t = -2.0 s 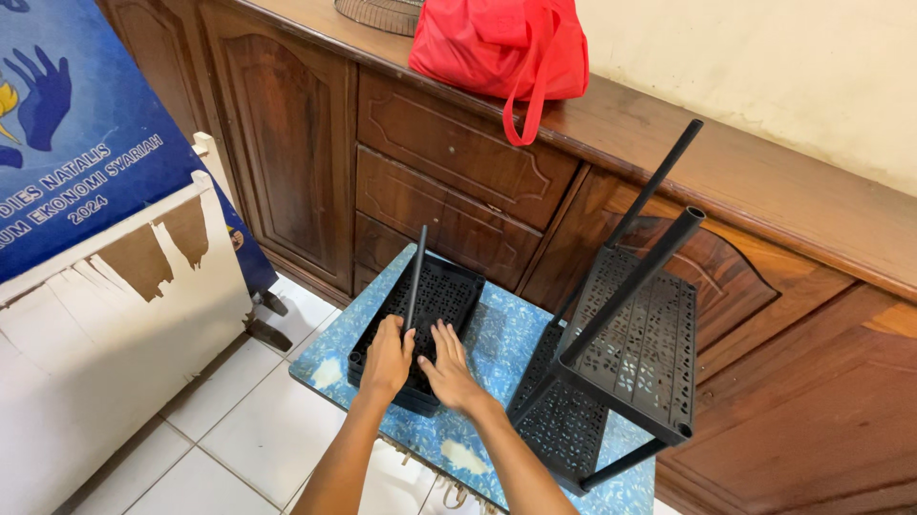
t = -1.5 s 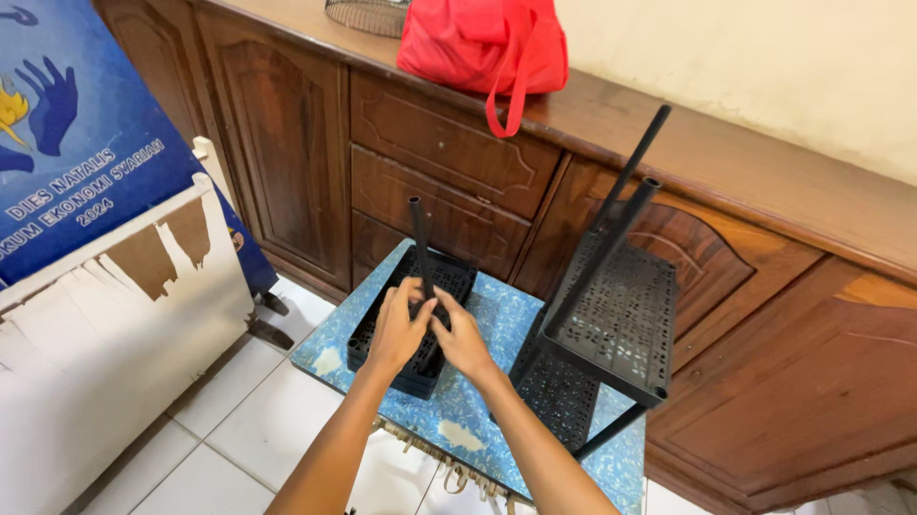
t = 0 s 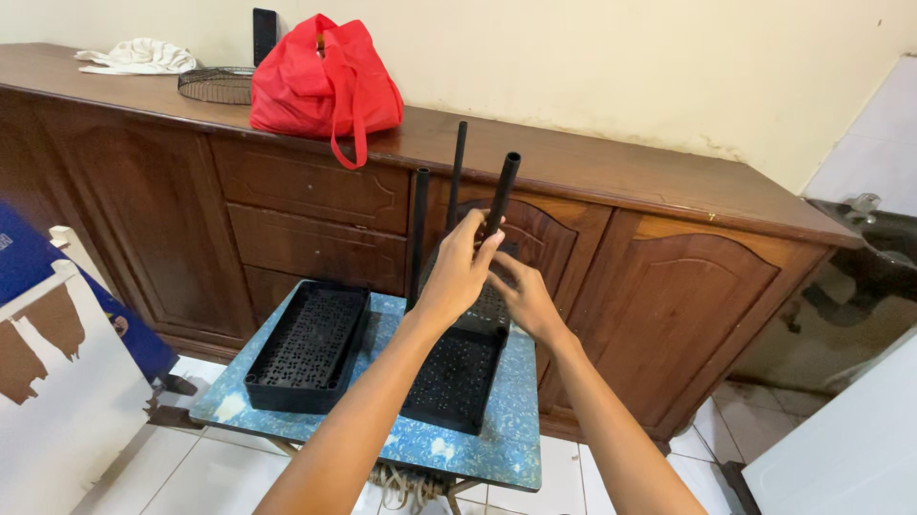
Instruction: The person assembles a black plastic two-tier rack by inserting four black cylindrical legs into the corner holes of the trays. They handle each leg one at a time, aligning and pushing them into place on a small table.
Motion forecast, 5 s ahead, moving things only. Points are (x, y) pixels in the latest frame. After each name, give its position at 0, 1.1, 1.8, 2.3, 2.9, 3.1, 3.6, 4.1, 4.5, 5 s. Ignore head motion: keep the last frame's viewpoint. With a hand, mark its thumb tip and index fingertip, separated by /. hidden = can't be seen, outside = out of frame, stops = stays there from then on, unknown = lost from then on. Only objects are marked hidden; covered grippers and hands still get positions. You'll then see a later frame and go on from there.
black plastic two-tier rack: (461, 326) (437, 311) (447, 313) stops
black cylindrical leg: (493, 222) (491, 237) (510, 247) (504, 245) (504, 246) (505, 251) (507, 250) (503, 249) stops
left hand: (499, 236)/(497, 222) (497, 269)/(491, 258) (512, 286)/(505, 266) (513, 283)/(495, 266) (495, 280)/(487, 276) (468, 282)/(470, 274) (472, 294)/(468, 273) stops
right hand: (486, 272)/(485, 251) (510, 276)/(491, 264) (518, 231)/(493, 224) (513, 224)/(492, 214) (518, 207)/(502, 219) (523, 197)/(508, 225) (508, 197)/(518, 233) (524, 178)/(510, 216) (515, 170)/(515, 213) (518, 170)/(521, 217)

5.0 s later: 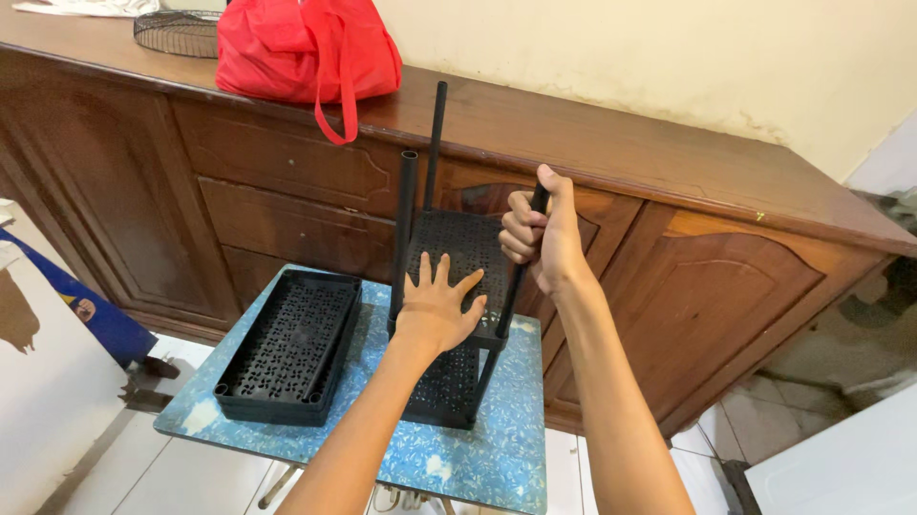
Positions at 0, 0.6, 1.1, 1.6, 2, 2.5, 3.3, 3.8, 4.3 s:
black plastic two-tier rack: (450, 318) (443, 326) (449, 331) (490, 345) (487, 331) (480, 324) (481, 328) (481, 327) (485, 333)
black cylindrical leg: (523, 257) (518, 249) (438, 249) (419, 241) (415, 231) stops
left hand: (483, 301)/(480, 271) (521, 284)/(520, 287) (445, 266)/(437, 308) (427, 244)/(436, 275) (422, 145)/(436, 177) (410, 118)/(421, 182) (408, 127)/(407, 181) (405, 135)/(412, 197) (410, 130)/(434, 183)
right hand: (551, 165)/(550, 224) (579, 185)/(525, 231) (499, 325)/(480, 297) (501, 297)/(497, 286) (487, 293)/(481, 267) (480, 284)/(481, 260) (470, 290)/(474, 260) (471, 291)/(477, 257) (471, 287)/(483, 259)

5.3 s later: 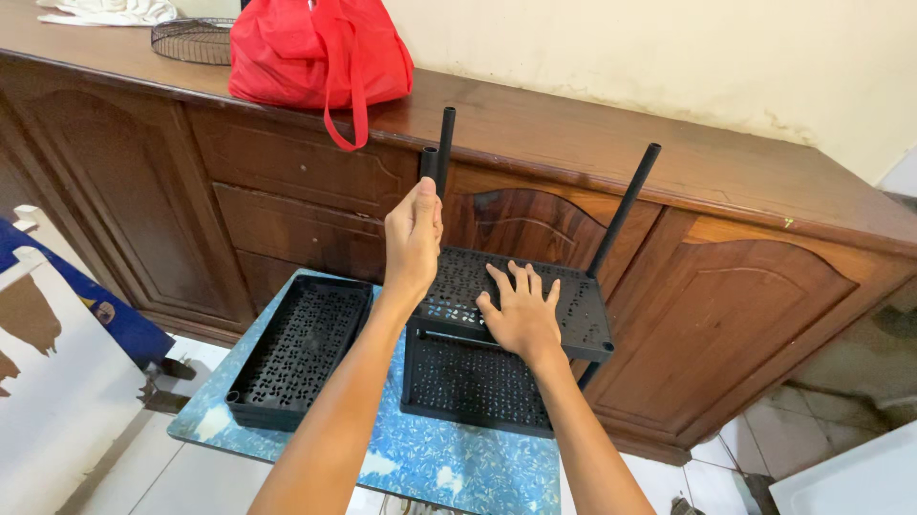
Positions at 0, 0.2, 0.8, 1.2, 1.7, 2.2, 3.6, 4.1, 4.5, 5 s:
left hand: (424, 184)/(435, 223) (427, 217)/(439, 238) (412, 223)/(417, 267) (421, 200)/(441, 239) (535, 6)/(490, 25) (509, 114)/(453, 104) (434, 159)/(428, 210) (424, 226)/(435, 243) (425, 224)/(430, 259) (423, 221)/(419, 269)

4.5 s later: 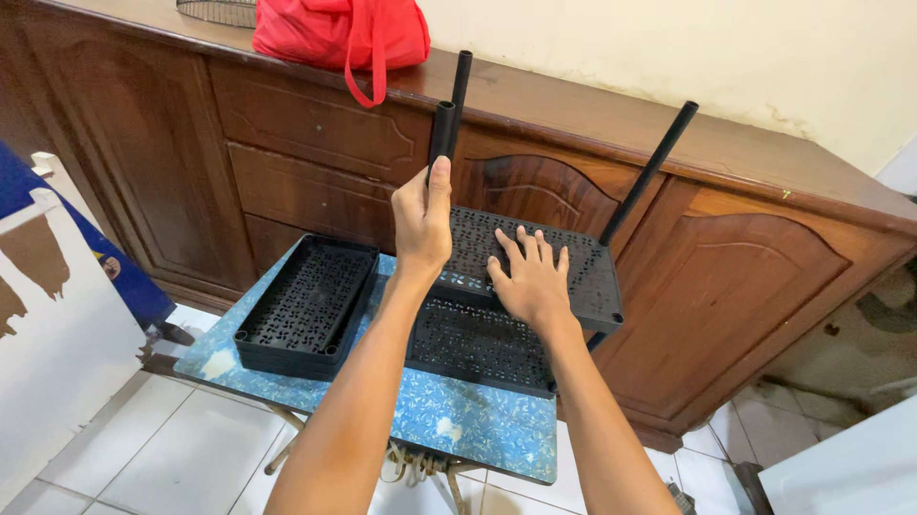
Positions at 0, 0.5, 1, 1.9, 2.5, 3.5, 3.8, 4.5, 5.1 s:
left hand: (440, 161)/(442, 202) (438, 158)/(431, 210) (446, 159)/(451, 185) (432, 161)/(432, 206) (453, 62)/(462, 103) (449, 184)/(454, 216) (449, 185)/(433, 226) (443, 192)/(444, 236) (450, 205)/(433, 238)

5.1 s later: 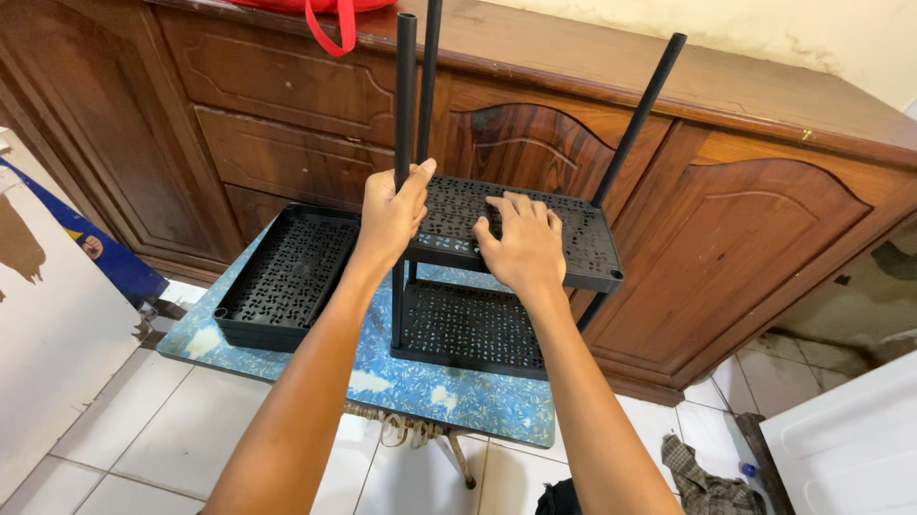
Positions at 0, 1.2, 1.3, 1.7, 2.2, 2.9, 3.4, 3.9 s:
black plastic two-tier rack: (493, 275) (495, 291) (497, 298) (492, 311) (494, 283) (492, 270) (477, 259) (477, 259)
black cylindrical leg: (403, 139) (457, 57) stops
left hand: (428, 164)/(411, 202) (430, 238)/(388, 209) (427, 231)/(396, 205) (433, 217)/(414, 192) (471, 239)/(449, 201) (450, 224)/(448, 202) (376, 258)/(379, 245) (308, 310)/(314, 298)
right hand: (481, 221)/(494, 200) (477, 271)/(493, 236) (500, 273)/(504, 246) (514, 301)/(497, 268) (487, 242)/(497, 225) (462, 249)/(460, 238) (396, 280)/(381, 248) (337, 334)/(317, 293)

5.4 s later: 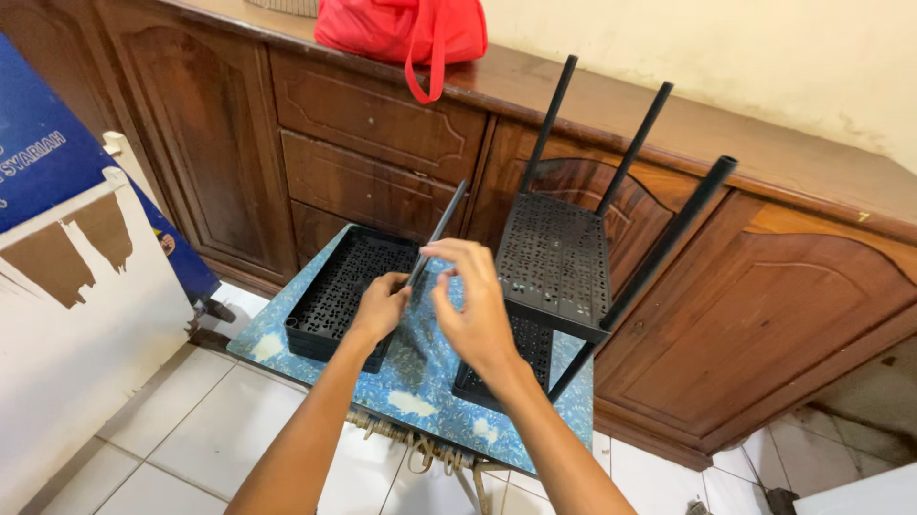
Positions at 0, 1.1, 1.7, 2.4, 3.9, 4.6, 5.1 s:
black plastic two-tier rack: (536, 300) (547, 305) (560, 307) (560, 307) (560, 307) (553, 310) (553, 309)
black cylindrical leg: (434, 243) (547, 195) (542, 201) (552, 197) (547, 202) (557, 210) (549, 197)
left hand: (408, 289)/(411, 284) (524, 289)/(524, 256) (534, 220)/(527, 203) (588, 86)/(562, 156) (586, 97)/(566, 148) (591, 120)/(588, 127) (561, 178)/(553, 210)
right hand: (442, 279)/(429, 251) (544, 277)/(530, 262) (525, 252)/(512, 246) (606, 231)/(581, 231) (727, 170)/(744, 158) (539, 271)/(555, 256) (544, 269)/(562, 249)

